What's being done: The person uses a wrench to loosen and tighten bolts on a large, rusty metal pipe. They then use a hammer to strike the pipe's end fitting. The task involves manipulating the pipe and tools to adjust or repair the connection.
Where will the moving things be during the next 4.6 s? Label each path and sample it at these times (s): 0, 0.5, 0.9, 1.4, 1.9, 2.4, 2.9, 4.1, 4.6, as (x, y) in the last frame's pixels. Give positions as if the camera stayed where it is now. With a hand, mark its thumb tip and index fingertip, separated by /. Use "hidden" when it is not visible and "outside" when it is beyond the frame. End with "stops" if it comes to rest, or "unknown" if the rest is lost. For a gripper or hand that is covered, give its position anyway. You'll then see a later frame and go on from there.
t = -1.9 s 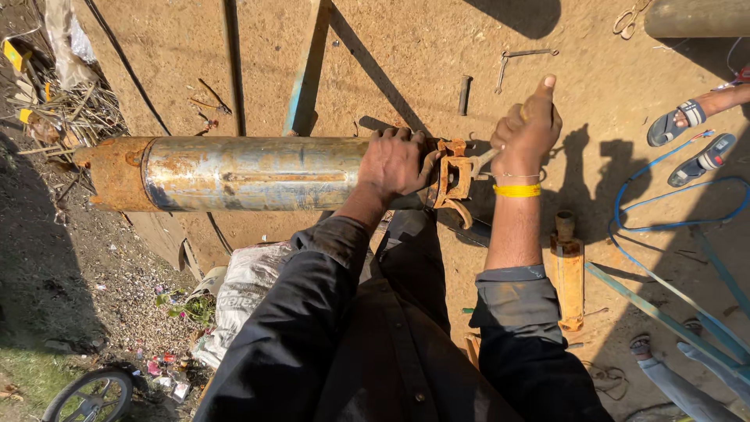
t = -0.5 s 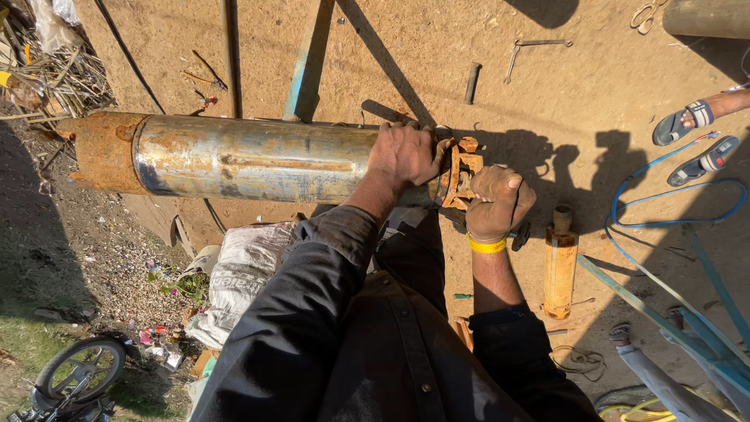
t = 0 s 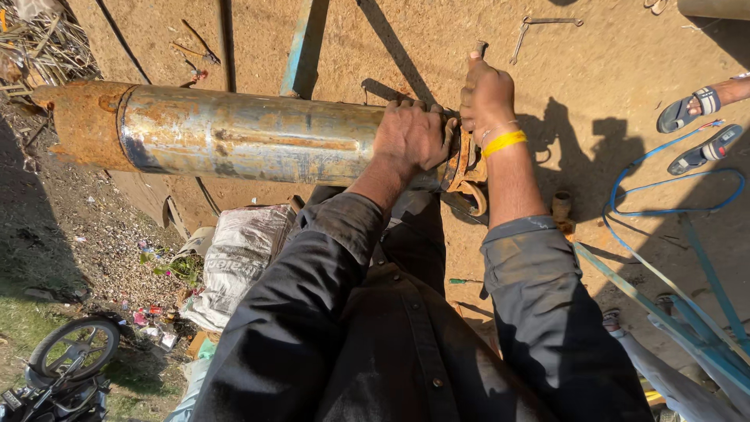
steel open-ended wrench: (476, 88) (495, 172) (442, 100) (475, 172) (465, 131) (489, 186) (485, 151) (481, 151) (458, 138)
left hand: (447, 128)/(422, 127) (446, 137)/(425, 127) (422, 143)/(394, 140) (418, 156)/(395, 147) (438, 158)/(421, 152) (416, 206)/(435, 164) (428, 214)/(437, 163) (420, 200)/(444, 171) (422, 212)/(446, 194)
right hand: (466, 67)/(469, 95) (538, 136)/(519, 167) (442, 65)/(436, 97) (500, 139)/(479, 169) (470, 93)/(471, 113) (532, 161)/(508, 187) (492, 130)/(484, 152) (514, 109)/(499, 141) (446, 107)/(452, 123)

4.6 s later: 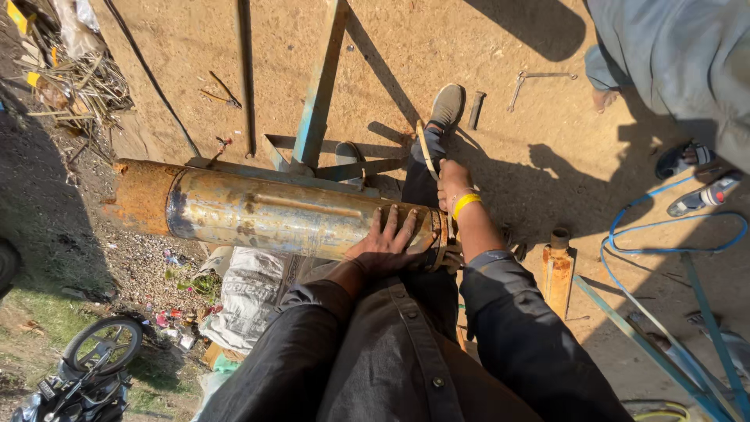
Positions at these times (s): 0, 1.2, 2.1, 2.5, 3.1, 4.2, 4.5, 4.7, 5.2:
steel open-ended wrench: (446, 188) (444, 174) (451, 190) (466, 215) (468, 198) (467, 215) (449, 200) (487, 181) (469, 206)
right hand: (437, 159)/(441, 175) (441, 155)/(441, 173) (460, 142)/(456, 165) (492, 176)/(480, 201) (493, 153)/(475, 173) (479, 185)/(465, 201) (457, 140)/(453, 161) (509, 143)/(495, 169) (478, 184)/(473, 202)

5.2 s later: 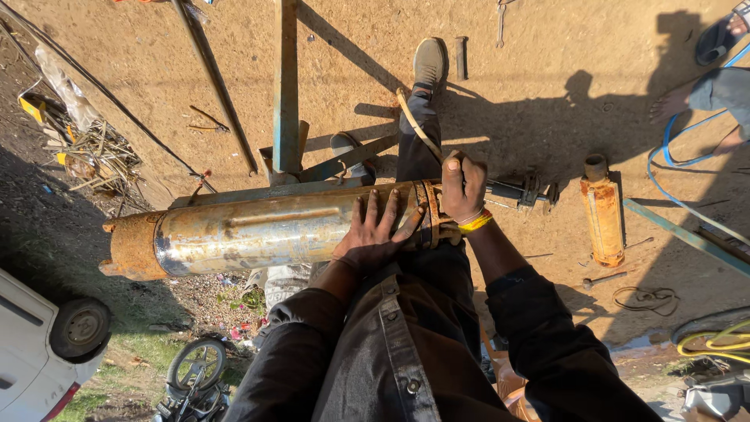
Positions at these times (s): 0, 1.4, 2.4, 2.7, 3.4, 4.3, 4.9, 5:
steel open-ended wrench: (451, 188) (438, 187) (443, 203) (444, 183) (451, 217) (487, 248) (426, 298) (425, 282)
left hand: (402, 238)/(418, 214) (401, 241)/(420, 219) (400, 239)/(419, 220) (400, 241)/(417, 220) (398, 247)/(416, 223) (424, 173)/(412, 143) (467, 133)/(451, 117) (460, 127)/(447, 116)
right hand: (454, 163)/(457, 182) (427, 140)/(435, 162) (443, 157)/(443, 180) (456, 108)/(448, 145) (457, 194)/(455, 208) (525, 227)/(507, 237) (448, 275)/(432, 279) (451, 262)/(436, 267)

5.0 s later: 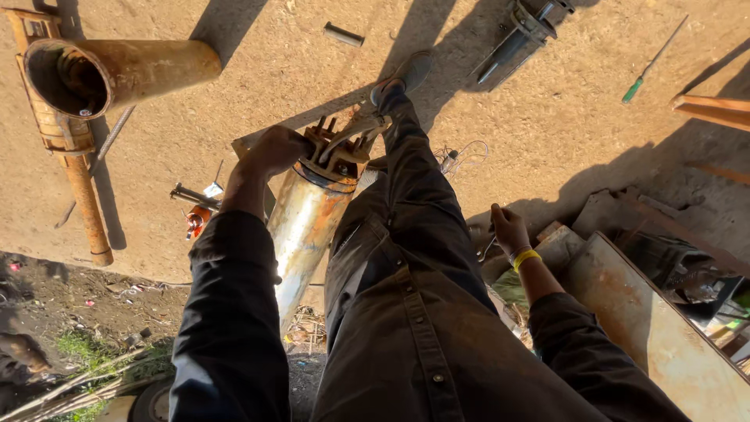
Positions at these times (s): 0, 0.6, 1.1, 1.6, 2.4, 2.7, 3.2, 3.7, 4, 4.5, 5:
steel open-ended wrench: (490, 243) (486, 221) (485, 219) (484, 216) (526, 279) hidden hidden hidden hidden hidden hidden
left hand: (310, 150)/(306, 151) (289, 169)/(287, 162) (298, 179)/(289, 172) (282, 195)/(279, 186) (265, 217)/(236, 191) (385, 254)/(394, 200) (568, 96)/(591, 43) (507, 197)/(479, 181) (519, 132)/(491, 108) (474, 82)/(450, 45) (453, 46)/(430, 28)
right hand: (494, 204)/(489, 220) (502, 186)/(493, 196) (474, 166)/(487, 160) (488, 190)/(482, 194) (503, 279)/(501, 251) (542, 212)/(532, 208) (633, 154)/(613, 154) (622, 176)/(601, 182) (603, 156)/(587, 161) (531, 68)/(547, 52) (531, 62)/(538, 45)

